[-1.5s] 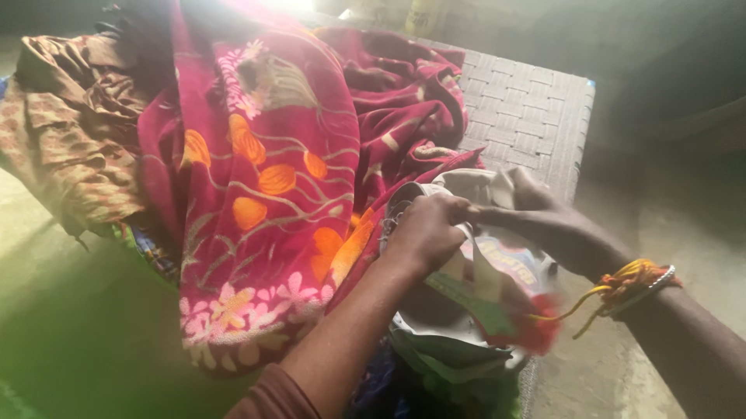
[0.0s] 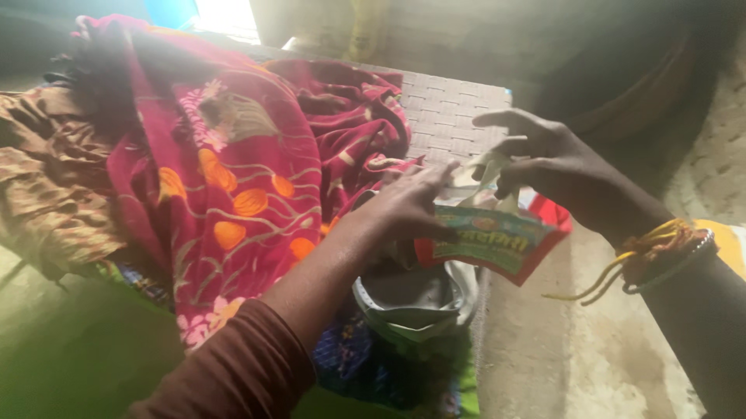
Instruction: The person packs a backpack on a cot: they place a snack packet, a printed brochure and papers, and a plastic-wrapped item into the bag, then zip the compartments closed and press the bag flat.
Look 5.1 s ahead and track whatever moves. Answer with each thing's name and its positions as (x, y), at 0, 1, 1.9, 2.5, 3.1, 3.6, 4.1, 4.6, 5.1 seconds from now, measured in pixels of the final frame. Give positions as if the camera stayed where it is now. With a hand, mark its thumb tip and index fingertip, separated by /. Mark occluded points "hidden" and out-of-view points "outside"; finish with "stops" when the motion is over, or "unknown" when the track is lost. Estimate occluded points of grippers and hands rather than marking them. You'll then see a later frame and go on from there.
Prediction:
small red and blue printed tote bag: (492, 236) (636, 252) outside outside outside hidden hidden hidden outside
left hand: (451, 236)/(455, 157) (606, 194)/(614, 135) outside outside outside outside unknown
right hand: (508, 184)/(477, 130) (667, 159)/(638, 109) outside outside outside outside unknown

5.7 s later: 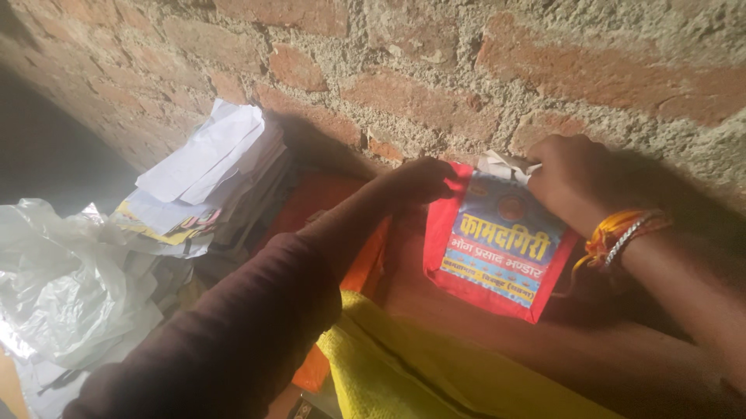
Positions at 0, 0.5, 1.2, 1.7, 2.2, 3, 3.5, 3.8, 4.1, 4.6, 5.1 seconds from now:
small red and blue printed tote bag: (501, 241) (508, 246) (474, 314) (474, 314) hidden hidden hidden hidden hidden hidden hidden
left hand: (467, 201)/(472, 186) (449, 181)/(442, 165) (356, 218)/(319, 153) (242, 258)/(167, 208) (11, 376)/outside outside outside outside outside outside outside
right hand: (535, 178)/(530, 164) (506, 181)/(546, 170) (392, 174)/(406, 160) (234, 250)/(257, 223) (54, 324)/(95, 289) outside outside outside outside outside outside

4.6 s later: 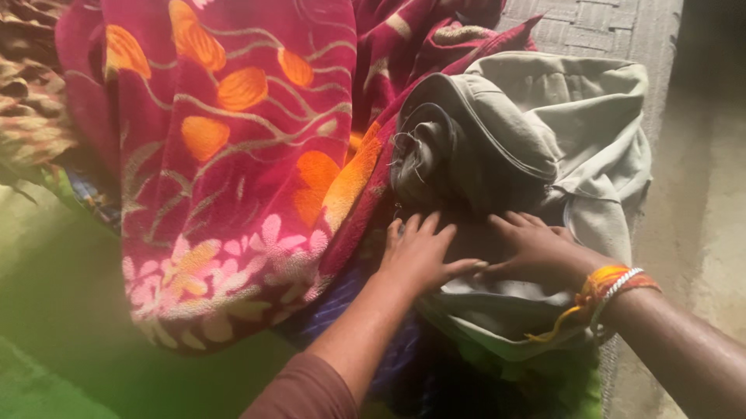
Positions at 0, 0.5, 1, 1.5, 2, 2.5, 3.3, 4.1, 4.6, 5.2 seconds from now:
grey fabric backpack: (519, 204) (522, 211) (523, 204) (531, 196) (529, 192) (530, 210) (526, 216) (532, 206) (529, 213) (524, 205)
left hand: (474, 269)/(450, 227) (453, 194)/(419, 114) (436, 143)/(433, 138) (425, 119)/(421, 107) (430, 124)/(429, 105) (427, 133)/(425, 115) (442, 205)/(414, 139) (434, 152)/(441, 104) (419, 162)/(423, 123) (437, 197)/(415, 178)
right hand: (482, 280)/(493, 214) (573, 118)/(571, 118) (499, 169)/(507, 161) (489, 207)/(492, 203) (497, 196)/(499, 191) (499, 244)/(500, 244) (469, 227)/(465, 222) (488, 228)/(487, 215) (495, 205)/(492, 203) (495, 230)/(529, 231)

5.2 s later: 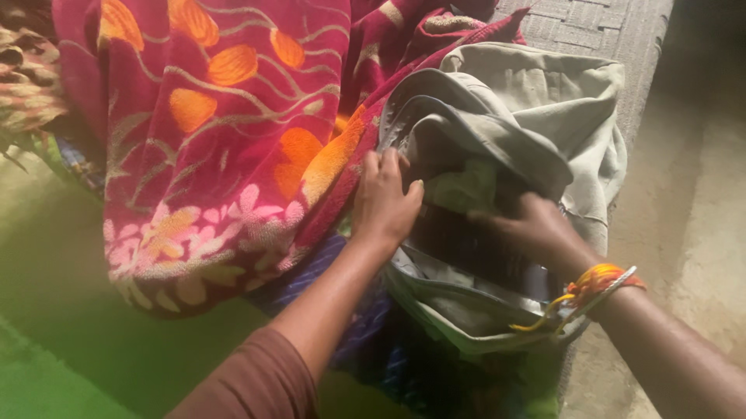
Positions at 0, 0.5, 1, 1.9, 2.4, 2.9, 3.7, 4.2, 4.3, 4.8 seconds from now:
grey fabric backpack: (504, 192) (498, 197) (521, 190) stops
dark blue SBI brochure: (472, 250) (471, 240) (479, 206) (428, 189) (417, 196) (380, 179) (358, 172) (398, 192) (407, 213) (426, 216)
crumpled white plastic bag: hidden hidden hidden hidden (483, 237) (523, 173) (458, 210) (466, 211) (473, 217) (494, 201)
left hand: (420, 182)/(400, 162) (430, 238)/(402, 209) (428, 178)/(418, 165) (405, 203)/(404, 177) (396, 206)/(396, 180) (357, 187)/(354, 162) (338, 186)/(327, 163) (372, 198)/(368, 172) (386, 203)/(387, 185) (411, 215)/(410, 204)
right hand: (476, 218)/(511, 222) (470, 274)/(495, 242) (516, 217)/(510, 202) (472, 256)/(513, 262) (488, 244)/(507, 240) (564, 169)/(548, 169) (482, 213)/(507, 166) (469, 222)/(501, 204) (467, 229)/(514, 208) (490, 224)/(486, 208)

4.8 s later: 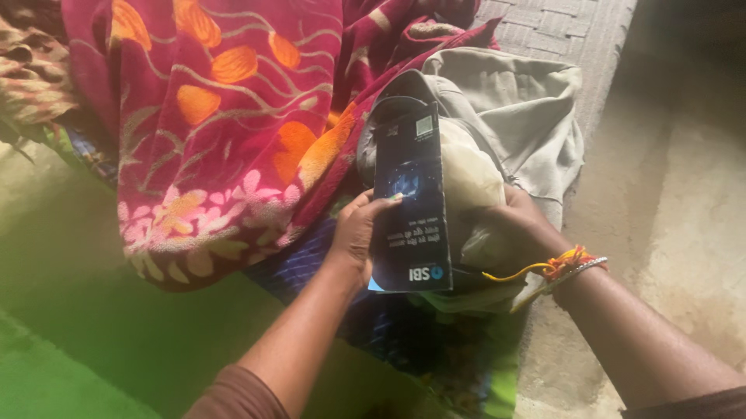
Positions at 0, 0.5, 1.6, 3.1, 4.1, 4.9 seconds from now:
dark blue SBI brochure: (409, 198) (454, 164) (670, 136) outside outside outside
crumpled white plastic bag: (470, 186) (530, 129) (715, 137) outside outside outside
left hand: (397, 199)/(396, 190) (424, 167)/(427, 163) (649, 111)/(654, 102) outside outside outside
right hand: (468, 209)/(465, 196) (504, 167)/(529, 116) (674, 101)/(665, 68) outside outside outside

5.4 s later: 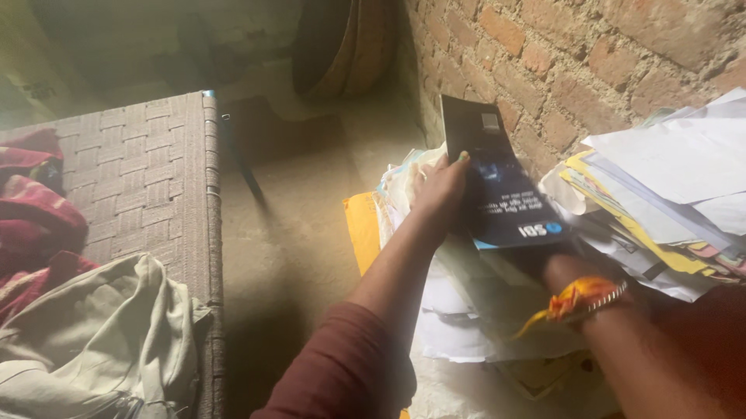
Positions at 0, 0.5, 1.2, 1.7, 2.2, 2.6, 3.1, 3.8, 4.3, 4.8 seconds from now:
dark blue SBI brochure: (499, 175) (483, 180) (509, 143) (638, 144) (681, 177) (661, 167) (657, 170) (658, 173) (652, 169) (659, 174)
crumpled white plastic bag: (472, 244) (477, 246) (443, 200) stops
left hand: (466, 160)/(455, 152) (446, 152)/(457, 150) (476, 105)/(489, 105) (594, 149)/(606, 134) (609, 176)/(624, 161) (609, 163)/(582, 159) (614, 157)/(565, 137) (601, 152)/(584, 134) (596, 167)/(576, 164) (574, 165)/(575, 160)
right hand: (492, 240)/(483, 205) (492, 218)/(488, 182) (557, 144)/(550, 124) (684, 150)/(694, 136) (680, 190)/(701, 184) (671, 189)/(735, 162) (669, 191)/(714, 174) (642, 186)/(736, 164) (649, 186)/(729, 176) (662, 197)/(720, 184)

